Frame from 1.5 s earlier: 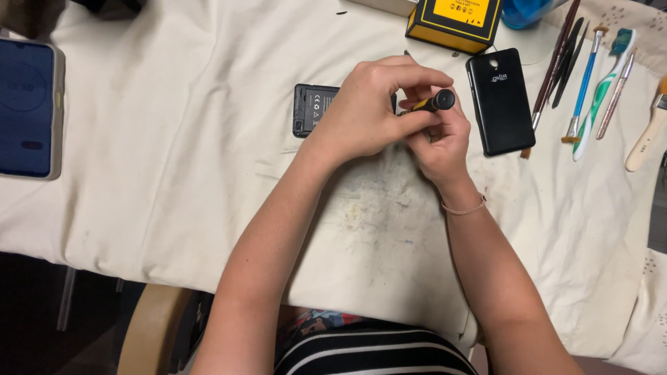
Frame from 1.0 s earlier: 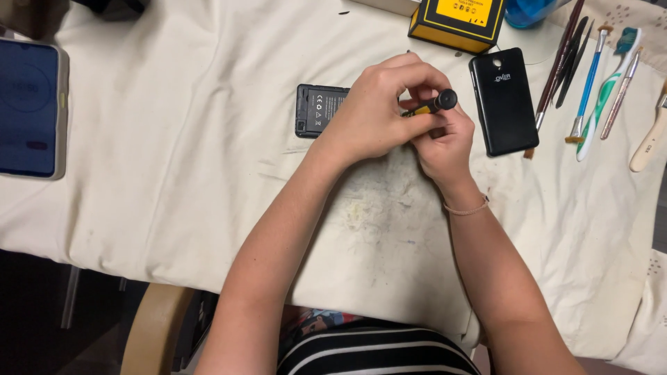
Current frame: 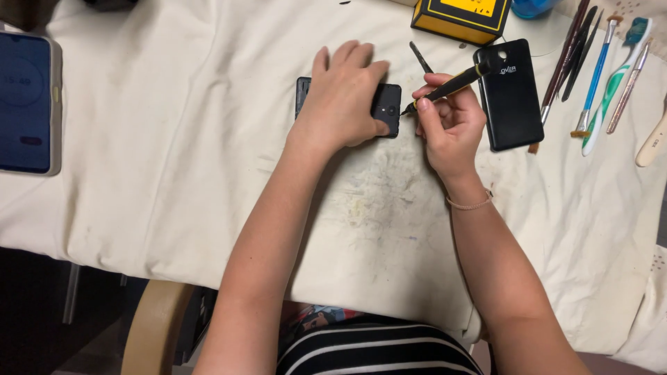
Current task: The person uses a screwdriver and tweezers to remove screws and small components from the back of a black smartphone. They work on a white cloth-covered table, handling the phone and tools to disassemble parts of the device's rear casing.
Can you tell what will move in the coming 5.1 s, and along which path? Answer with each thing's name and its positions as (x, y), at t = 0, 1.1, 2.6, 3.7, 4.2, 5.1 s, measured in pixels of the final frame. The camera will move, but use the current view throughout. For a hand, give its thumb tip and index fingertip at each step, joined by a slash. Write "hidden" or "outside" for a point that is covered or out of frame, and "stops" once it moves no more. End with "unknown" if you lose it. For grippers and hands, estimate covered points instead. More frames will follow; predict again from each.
black smartphone with exposed battery: (348, 108) (373, 44) (342, 98) (365, 159) (374, 181) (373, 182)
black and yellow screwdriver: (446, 89) (396, 94) stops
long black tweezers: (436, 82) (439, 84) (522, 67) (453, 113) (443, 100) (442, 102)
left hand: (393, 133)/(390, 71) (375, 47)/(381, 35) (350, 111)/(331, 92) (369, 144)/(347, 102) (377, 169)/(363, 133) (376, 172)/(357, 137)
right hand: (423, 98)/(425, 82) (436, 94)/(446, 87) (500, 82)/(510, 76) (434, 107)/(439, 99) (414, 102)/(421, 95) (411, 110)/(414, 104)

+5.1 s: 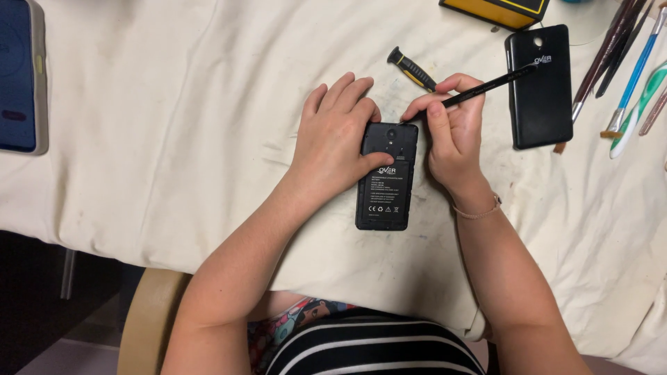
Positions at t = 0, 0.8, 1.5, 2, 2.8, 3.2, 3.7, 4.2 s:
black smartphone with exposed battery: (387, 177) (387, 178) (375, 143) (356, 125) stops
long black tweezers: (471, 94) (498, 101) (503, 95) (501, 107) (495, 100) (506, 107) (498, 111) (495, 107)
left hand: (389, 165)/(371, 127) (390, 165)/(369, 124) (381, 173)/(405, 83) (395, 157)/(389, 79) (399, 143)/(381, 81) stops
right hand: (435, 102)/(440, 94) (458, 90)/(464, 97) (468, 82)/(479, 74) (458, 85)/(471, 82) (454, 93)/(451, 95) (474, 96)/(440, 105) (461, 101)/(433, 101) (450, 98)/(437, 95)

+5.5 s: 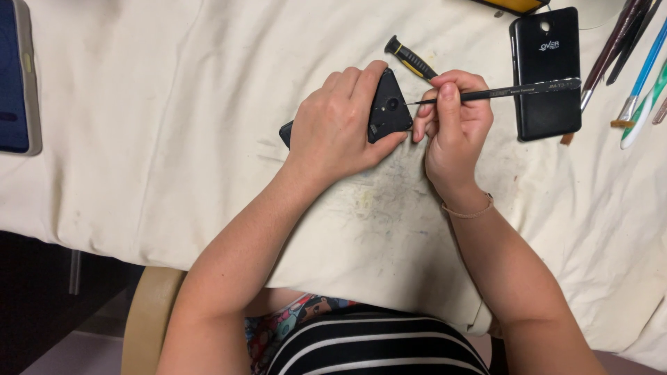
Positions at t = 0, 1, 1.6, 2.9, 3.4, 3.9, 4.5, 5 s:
long black tweezers: (494, 93) (495, 94) (496, 91) (504, 99) (486, 82) (502, 90) (507, 99) (507, 102)
left hand: (400, 133)/(379, 66) (412, 122)/(379, 63) (414, 125)/(380, 63) (418, 126)/(384, 63) (416, 132)/(391, 71) stops
right hand: (448, 83)/(435, 85) (454, 82)/(438, 84) (469, 82)/(452, 92) (467, 87)/(448, 99) (457, 80)/(438, 101) (468, 85)/(450, 99) (466, 92)/(450, 104) (466, 93)/(451, 104)

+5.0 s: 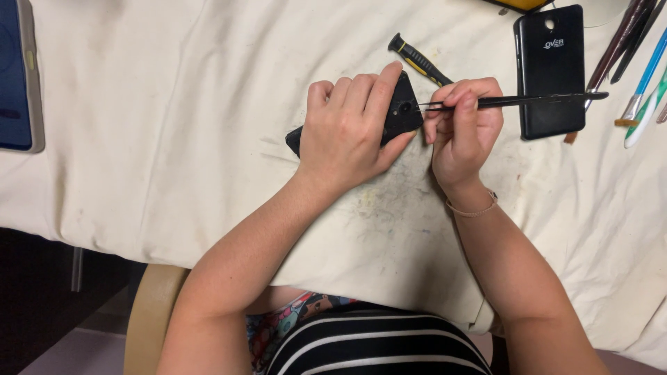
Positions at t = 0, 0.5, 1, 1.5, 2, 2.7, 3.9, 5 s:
long black tweezers: (512, 101) (512, 101) (511, 93) (506, 77) (490, 74) (506, 85) (514, 112) (504, 125)
right hand: (470, 92)/(455, 103) (471, 93)/(456, 102) (462, 87)/(448, 101) (468, 79)/(448, 102) (469, 77)/(448, 106) (472, 83)/(453, 98) (470, 103)/(454, 104) (460, 107)/(441, 112)

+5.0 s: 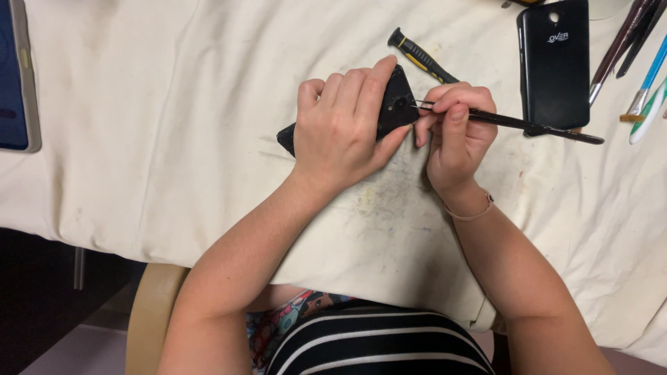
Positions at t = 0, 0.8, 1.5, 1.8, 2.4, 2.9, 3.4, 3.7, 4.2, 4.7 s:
black and yellow screwdriver: (425, 61) (425, 61) (425, 61) (425, 61) (452, 51) (479, 84) (471, 85) (449, 100) (445, 97) (431, 95)
long black tweezers: (508, 122) (497, 85) (507, 78) (483, 31) (475, 48) stops
left hand: (418, 120)/(387, 58) (419, 127)/(395, 62) (418, 123)/(392, 60) (409, 140)/(386, 74) (379, 167)/(393, 101) (377, 165)/(390, 98) (376, 167)/(389, 99) (382, 171)/(392, 95) (451, 102)/(479, 76) (454, 104)/(467, 55)
right hand: (462, 104)/(443, 109) (479, 77)/(440, 102) (492, 78)/(455, 108) (477, 63)/(492, 96) (455, 76)/(464, 74) (439, 81)/(440, 85) (432, 80)/(437, 86) (409, 96)/(430, 93) (415, 92)/(426, 93) (434, 93)/(440, 96)

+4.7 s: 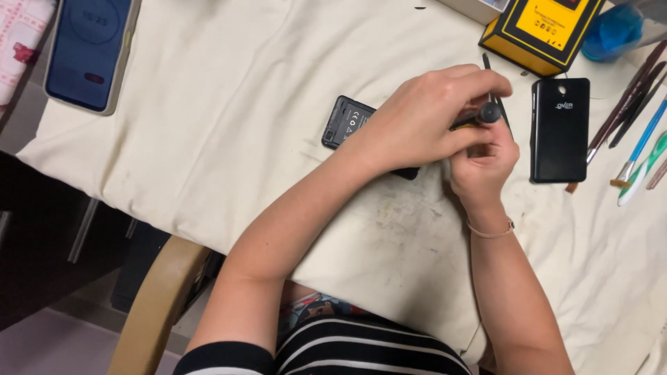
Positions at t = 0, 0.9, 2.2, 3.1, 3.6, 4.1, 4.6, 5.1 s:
black and yellow screwdriver: (468, 121) (480, 122) (483, 117) (491, 117) (468, 126) (483, 127) (482, 119) (488, 121)
left hand: (481, 134)/(498, 97) (478, 128)/(511, 116) (466, 123)/(500, 110) (472, 121)/(514, 99) (473, 135)/(508, 128) (476, 138)/(495, 127) (476, 130)/(490, 115) (474, 135)/(505, 105)
right hand: (460, 128)/(464, 131) (464, 130)/(444, 122) (452, 130)/(459, 105) (455, 128)/(442, 118) (447, 135)/(444, 125) (445, 136)/(447, 120) (438, 136)/(448, 121) (439, 133)/(447, 113)

